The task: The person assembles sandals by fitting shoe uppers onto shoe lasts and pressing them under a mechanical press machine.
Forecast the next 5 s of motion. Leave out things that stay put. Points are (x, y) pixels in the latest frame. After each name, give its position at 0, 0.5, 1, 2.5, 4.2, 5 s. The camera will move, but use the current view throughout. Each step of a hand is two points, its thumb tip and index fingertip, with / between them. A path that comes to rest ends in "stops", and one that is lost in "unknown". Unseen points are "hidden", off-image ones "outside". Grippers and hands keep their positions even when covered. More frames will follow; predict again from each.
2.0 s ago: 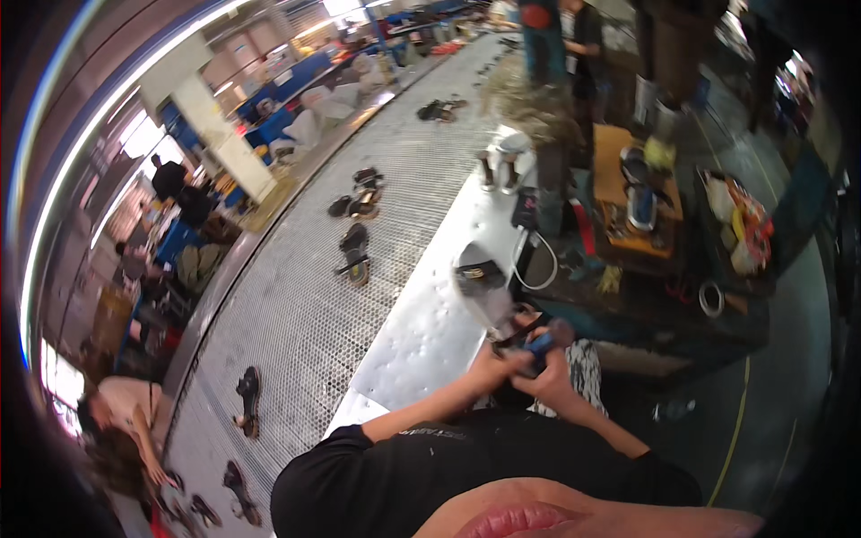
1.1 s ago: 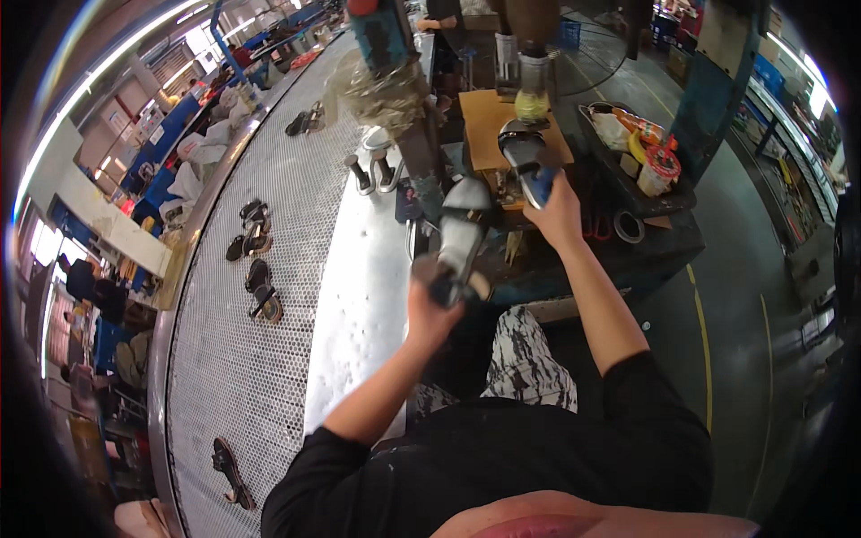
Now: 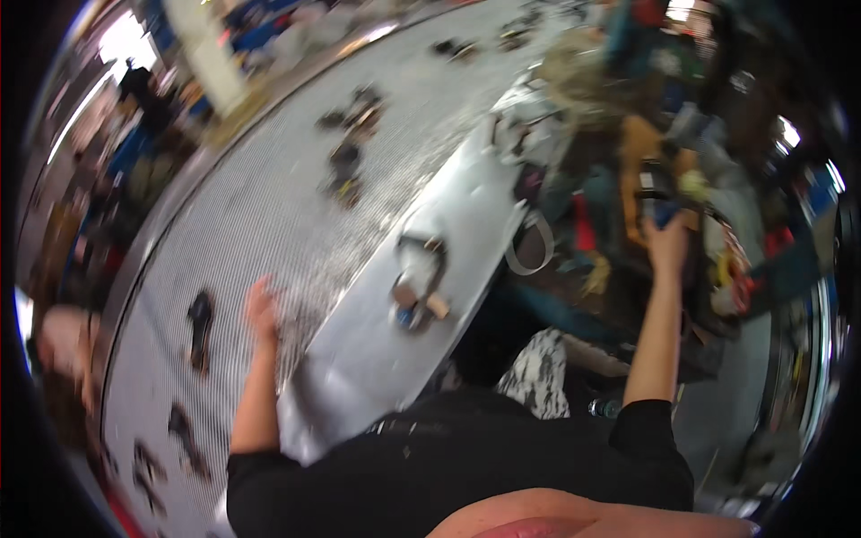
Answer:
silver shoe last with blue heel post: (658, 195) (655, 211) (584, 264) (663, 216) (659, 216) (534, 317)
black strappy sandal: (655, 183) (657, 199) (579, 237) (299, 200) stops
black strappy sandal: (200, 330) (206, 310) (350, 312) (665, 202) (658, 200) (514, 276)
black strappy sandal: (187, 440) (187, 440) (187, 440) (187, 440) (187, 440) (466, 422)
left hand: (272, 301)/(266, 283) (206, 339)/(198, 344) (382, 341)/(391, 316) (509, 389)/(528, 372) (193, 452)/(189, 458) (467, 386)/(484, 357)
right hand: (648, 221)/(670, 217) (639, 236)/(668, 228) (554, 300)/(589, 287) (645, 246)/(680, 233) (640, 242)/(671, 234) (525, 369)/(555, 342)

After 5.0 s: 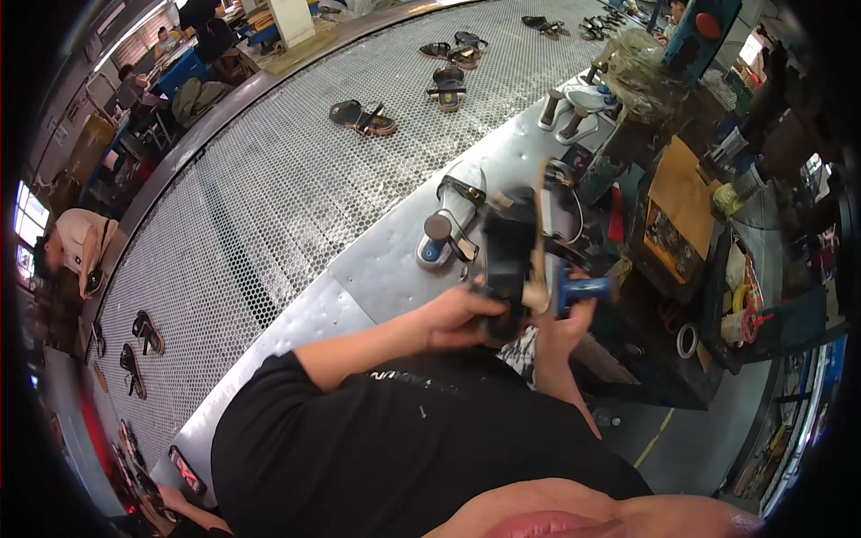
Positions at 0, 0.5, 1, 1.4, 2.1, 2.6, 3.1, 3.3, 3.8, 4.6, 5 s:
silver shoe last with blue heel post: (560, 256) (541, 266) (686, 225) (682, 222) (728, 222) (585, 250) (497, 208) stops
silver shoe last with blue heel post: (451, 219) (451, 219) (451, 219) (451, 219) (451, 219) (451, 219) (451, 219) (451, 219) (438, 237) (465, 300) (634, 268)
black strappy sandal: (457, 206) (457, 206) (457, 206) (457, 206) (457, 206) (457, 206) (457, 206) (457, 206) (436, 215) (364, 110) (364, 110)
black strappy sandal: (545, 229) (451, 100) stops
black strappy sandal: (509, 262) (563, 243) (700, 211) (677, 206) (720, 209) (582, 222) (495, 189) stops
black strappy sandal: (148, 332) (148, 332) (148, 332) (148, 332) (148, 332) (147, 332) (160, 303) (154, 285) (198, 263) (408, 186) (649, 243)
left hand: (492, 289)/(511, 271) (532, 309)/(538, 269) (337, 269)/(328, 236) (353, 278)/(338, 248) (307, 265)/(297, 248) (152, 350)/(152, 368) (178, 322)/(169, 328) (246, 309)/(232, 298) (297, 296)/(291, 277) (408, 229)/(430, 223) (523, 337)/(539, 288)
right hand: (544, 296)/(577, 276) (524, 337)/(556, 318) (662, 248)/(697, 239) (672, 228)/(698, 223) (696, 228)/(710, 224) (561, 289)/(593, 271) (482, 271)/(500, 253) (423, 307)/(437, 276) (415, 294)/(438, 246) (476, 384)/(495, 346) (606, 306)/(641, 300)

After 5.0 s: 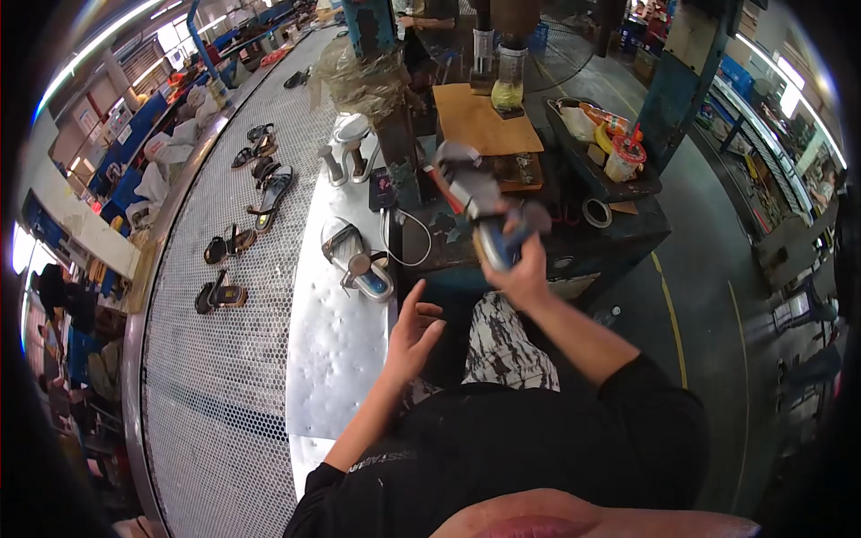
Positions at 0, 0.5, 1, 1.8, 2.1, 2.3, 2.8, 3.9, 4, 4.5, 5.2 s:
silver shoe last with blue heel post: (482, 208) (500, 139) (495, 120) (494, 131) (495, 132) (491, 136) (508, 114) (511, 120) (499, 112) (488, 124) (482, 111)
black strappy sandal: (468, 186) (489, 125) (485, 113) (483, 119) (480, 119) (471, 123) (484, 115) (497, 121) (483, 107) (481, 111) (474, 100)
black strappy sandal: hidden hidden hidden hidden hidden hidden outside outside outside (213, 525) (209, 455)
left hand: (446, 330)/(427, 288) (467, 367)/(476, 346) (466, 370)/(473, 344) (469, 372)/(476, 343) (469, 370)/(475, 342) (470, 371)/(478, 343) (489, 363)/(493, 342) (229, 507)/(216, 510) outside (237, 532)/(234, 536) (229, 487)/(216, 490)
right hand: (480, 255)/(503, 226) (492, 175)/(522, 143) (489, 143)/(518, 126) (487, 164)/(517, 141) (491, 164)/(521, 139) (494, 167)/(525, 143) (504, 145)/(532, 125) (498, 137)/(522, 115) (489, 145)/(512, 123) (484, 153)/(510, 127) (479, 136)/(506, 106)

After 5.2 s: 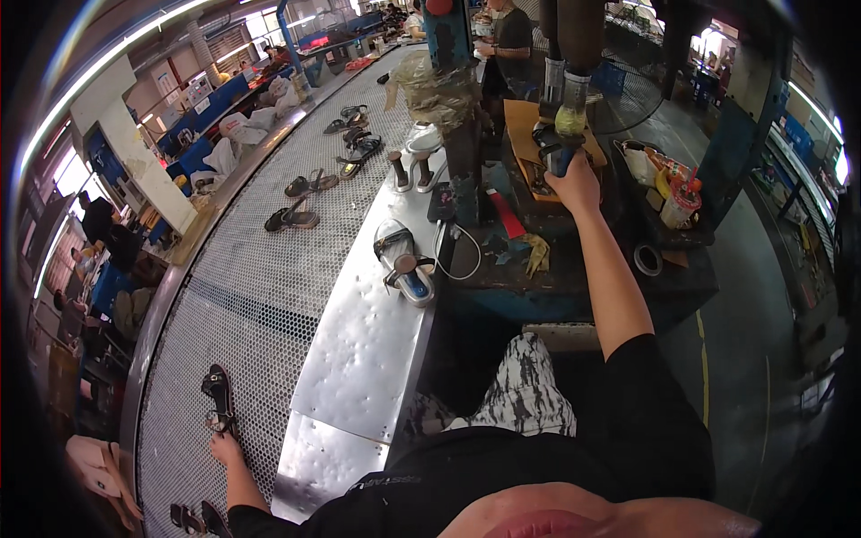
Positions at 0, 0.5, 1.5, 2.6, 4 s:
silver shoe last with blue heel post: (554, 151) (561, 168) (469, 315) (561, 161) (560, 167)
black strappy sandal: (549, 140) (555, 156) (320, 200) stops
black strappy sandal: (219, 401) (228, 342) (451, 304) (553, 148) (552, 154)
left hand: (225, 436)/(211, 434) (256, 364)/(256, 350) (502, 390)/(489, 331) (502, 400)/(517, 373) (497, 410)/(511, 382)
right hand: (549, 173)/(576, 149) (552, 204)/(578, 183) (486, 389)/(506, 355) (556, 194)/(581, 169) (554, 197)/(583, 175)

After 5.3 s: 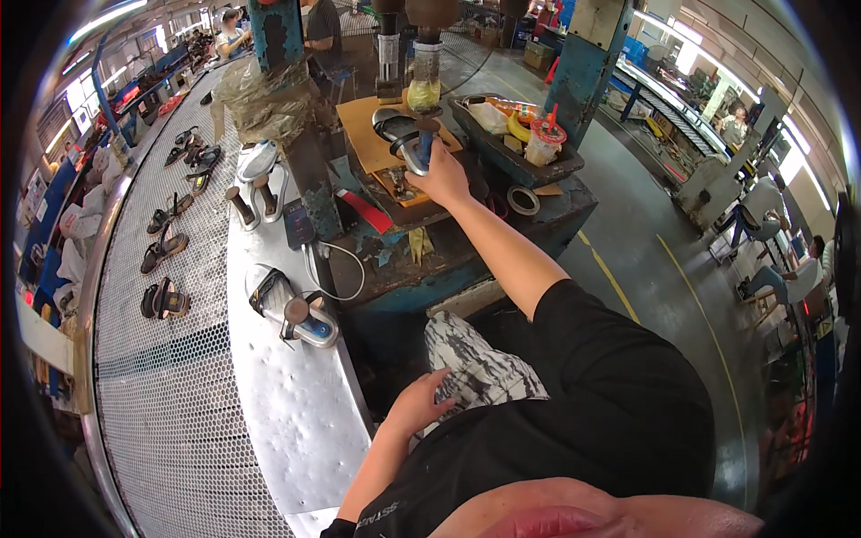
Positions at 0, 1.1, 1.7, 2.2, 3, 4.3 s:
right hand: (409, 173)/(433, 140) (406, 176)/(430, 142) (415, 175)/(439, 140) (412, 150)/(434, 127) (406, 173)/(434, 137) (419, 153)/(438, 123)

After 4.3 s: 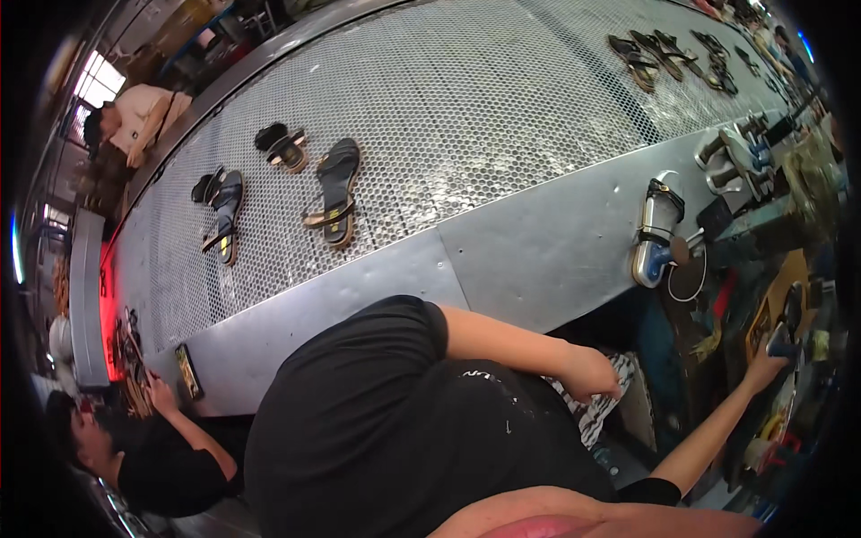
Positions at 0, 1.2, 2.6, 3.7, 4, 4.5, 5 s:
silver shoe last with blue heel post: (787, 325) (789, 316) (733, 368) (796, 330) (800, 326) (796, 336) (793, 321)
black strappy sandal: (791, 312) (787, 289) (553, 50) stops
black strappy sandal: (281, 147) (352, 87) (749, 341) (799, 314) (803, 310) (801, 321) (798, 304)
left hand: (586, 400)/(616, 398) (335, 107)/(340, 89) (640, 386)/(674, 352) (571, 394)/(610, 390) (572, 392)/(615, 387) (584, 402)/(615, 393) (585, 387)/(620, 380)
right hand: (770, 331)/(789, 345) (763, 322)/(784, 339) (685, 401)/(715, 409) (788, 341)/(800, 356) (782, 338)/(795, 356) (775, 341)/(795, 364) (771, 328)/(788, 349)

